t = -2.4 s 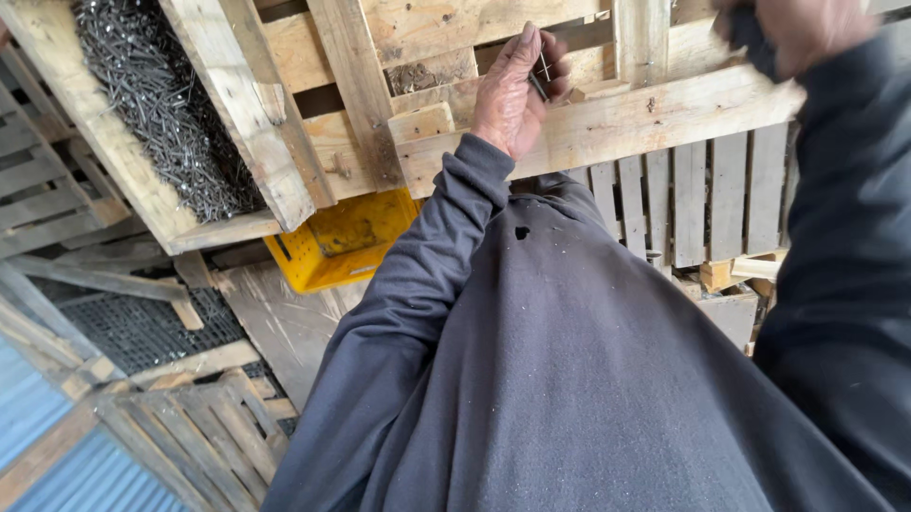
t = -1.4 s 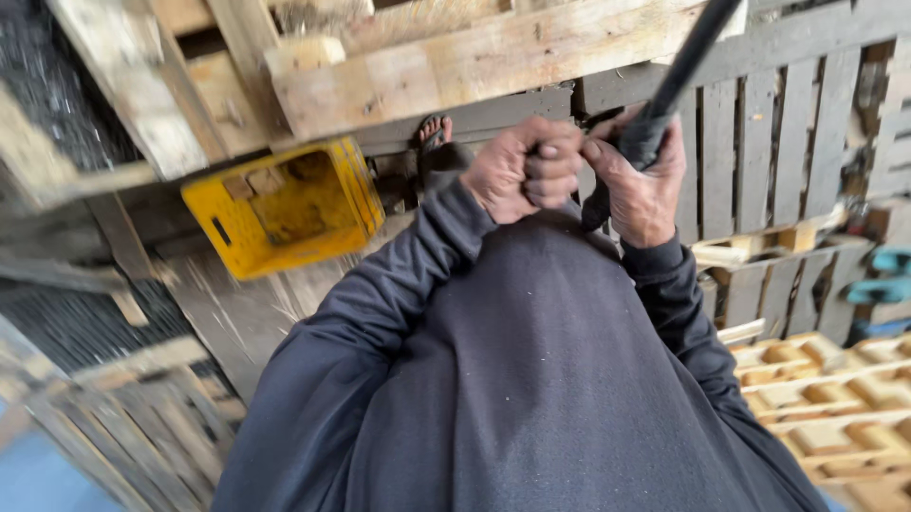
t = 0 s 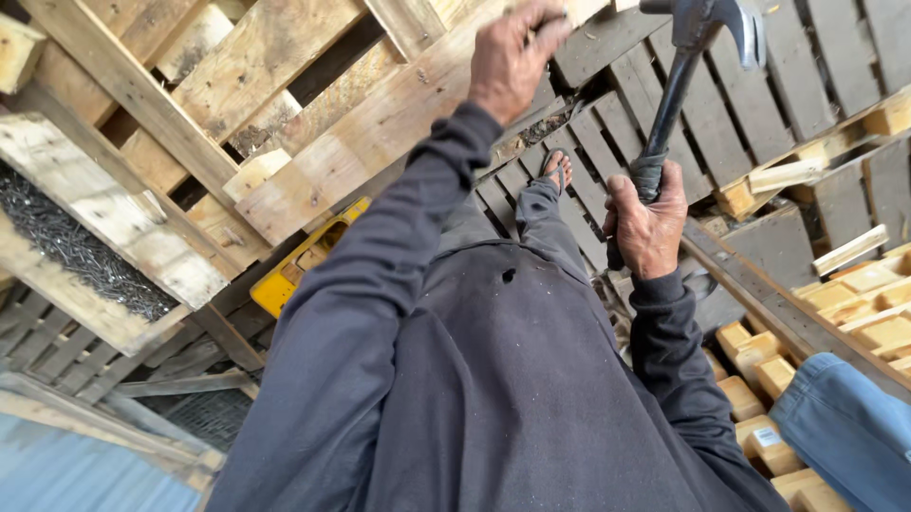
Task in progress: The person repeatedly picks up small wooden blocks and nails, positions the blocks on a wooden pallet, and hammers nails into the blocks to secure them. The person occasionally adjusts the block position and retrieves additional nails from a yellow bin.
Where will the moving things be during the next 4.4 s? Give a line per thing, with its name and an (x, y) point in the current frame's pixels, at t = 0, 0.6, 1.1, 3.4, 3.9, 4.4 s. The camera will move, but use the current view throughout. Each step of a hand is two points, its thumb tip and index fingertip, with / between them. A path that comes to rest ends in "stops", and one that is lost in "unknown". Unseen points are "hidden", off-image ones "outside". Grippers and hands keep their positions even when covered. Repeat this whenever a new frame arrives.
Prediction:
claw hammer with black grip: (672, 102) (646, 92) (833, 124) (619, 73) (606, 82) (626, 85)
left hand: (560, 28)/(553, 39) (580, 10)/outside outside unknown
right hand: (613, 176)/(633, 172) (618, 170)/(629, 165) (685, 182)/(683, 164) (614, 121)/(621, 136) (598, 136)/(602, 147) (615, 144)/(618, 157)

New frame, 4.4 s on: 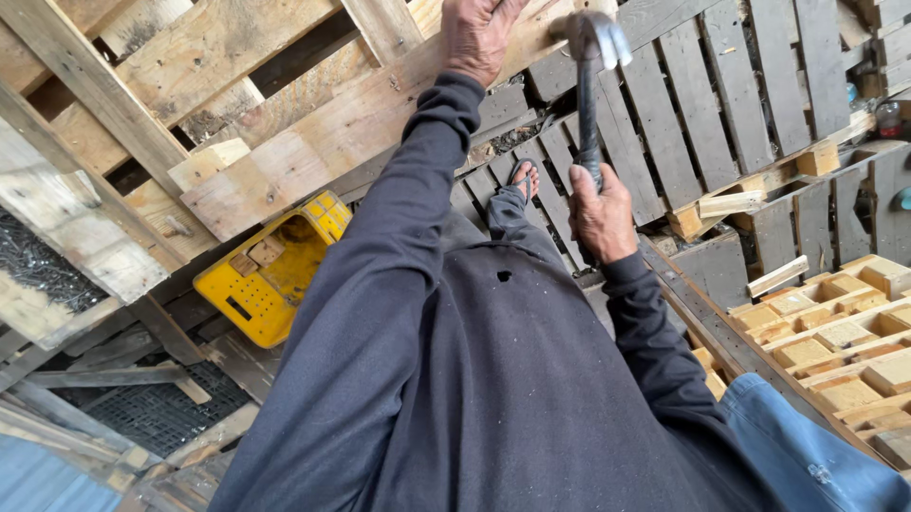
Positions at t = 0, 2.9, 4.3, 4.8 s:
claw hammer with black grip: (588, 114) (508, 101) (198, 15) (198, 15)
left hand: outside (396, 35)/(403, 22) unknown
right hand: (574, 168)/(576, 180) (562, 125)/(581, 131) (224, 200)/(212, 200) (222, 179)/(213, 175)

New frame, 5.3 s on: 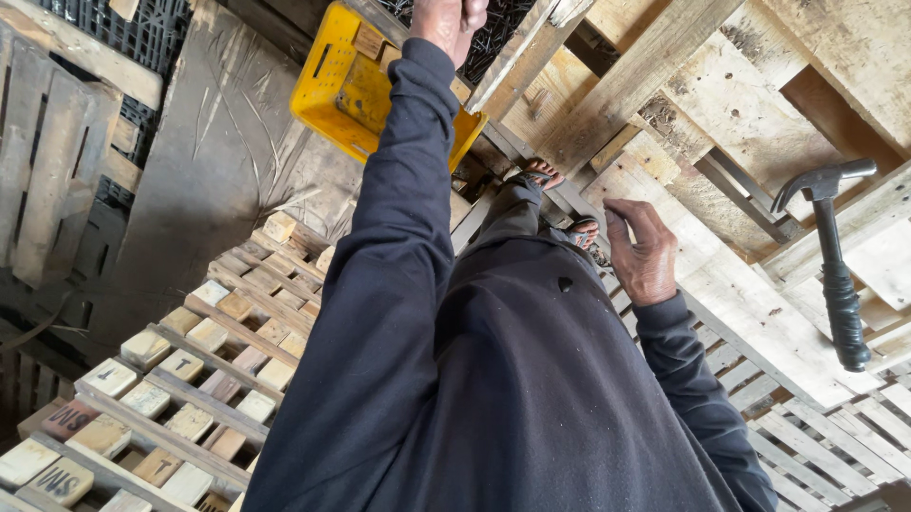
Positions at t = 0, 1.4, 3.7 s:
right hand: (607, 215)/(607, 204) (609, 344)/(613, 336) unknown

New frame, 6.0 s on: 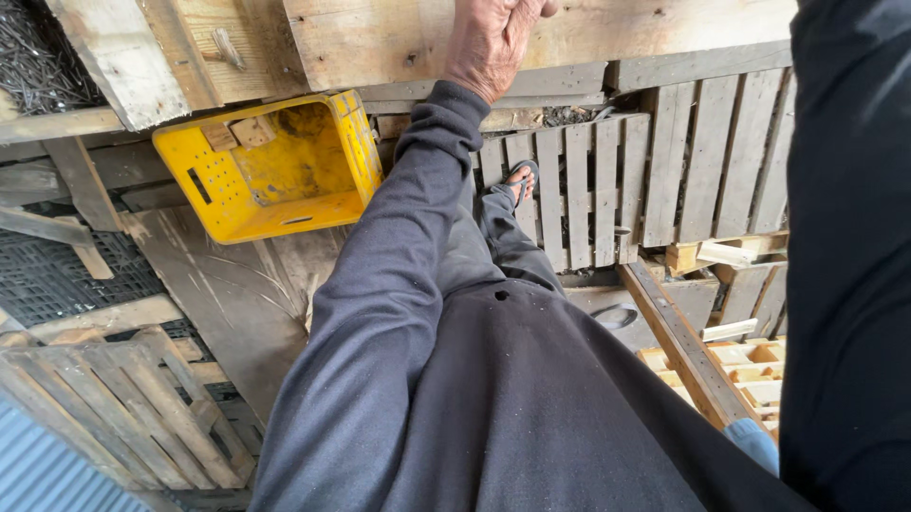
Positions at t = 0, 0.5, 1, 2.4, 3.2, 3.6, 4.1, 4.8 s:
claw hammer with black grip: hidden (620, 129) (606, 130) (618, 154) (640, 121) (735, 156) outside (855, 217)

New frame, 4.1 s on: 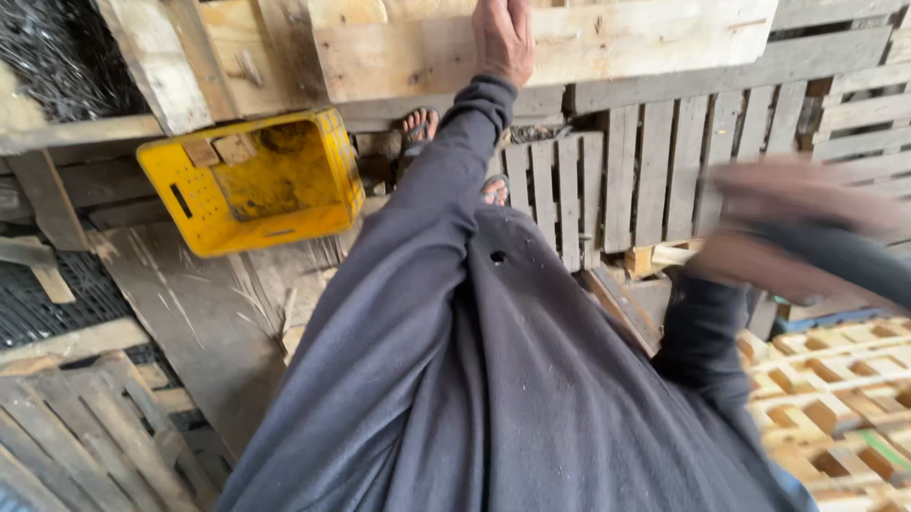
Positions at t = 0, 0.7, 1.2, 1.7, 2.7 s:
claw hammer with black grip: (847, 259) (744, 196) (595, 150) (595, 144) (577, 165)
handful of steel nails: hidden hidden (472, 72) (499, 118) (537, 67)
left hand: outside outside (464, 54)/(481, 42) (497, 92)/(511, 95) (540, 78)/(544, 65)
right hand: (760, 189)/(729, 182) (700, 215)/(689, 201) (577, 204)/(564, 213) (572, 193)/(557, 206) (553, 221)/(543, 226)

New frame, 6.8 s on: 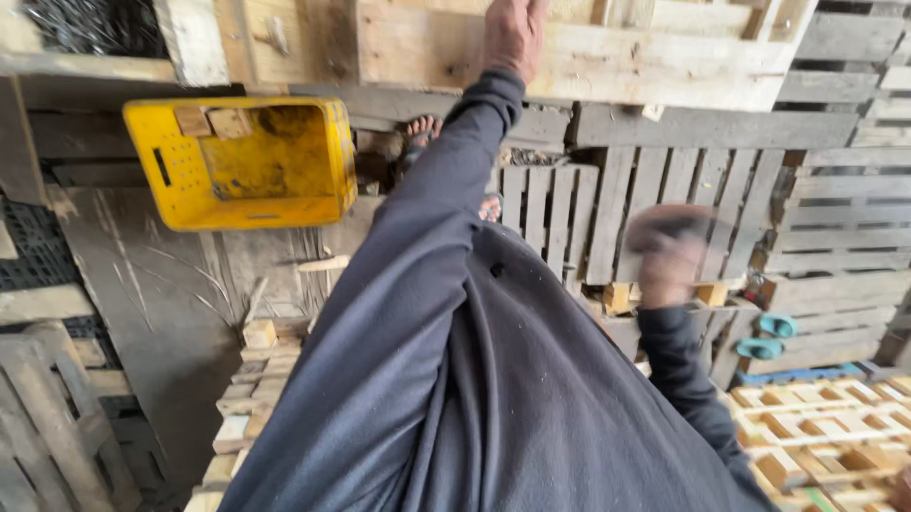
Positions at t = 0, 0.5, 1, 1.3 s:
claw hammer with black grip: (697, 228) (816, 291) (559, 169) (500, 199)
right hand: (721, 241)/(695, 244) (734, 258)/(725, 241) (558, 222)/(584, 225) (538, 254)/(570, 246)

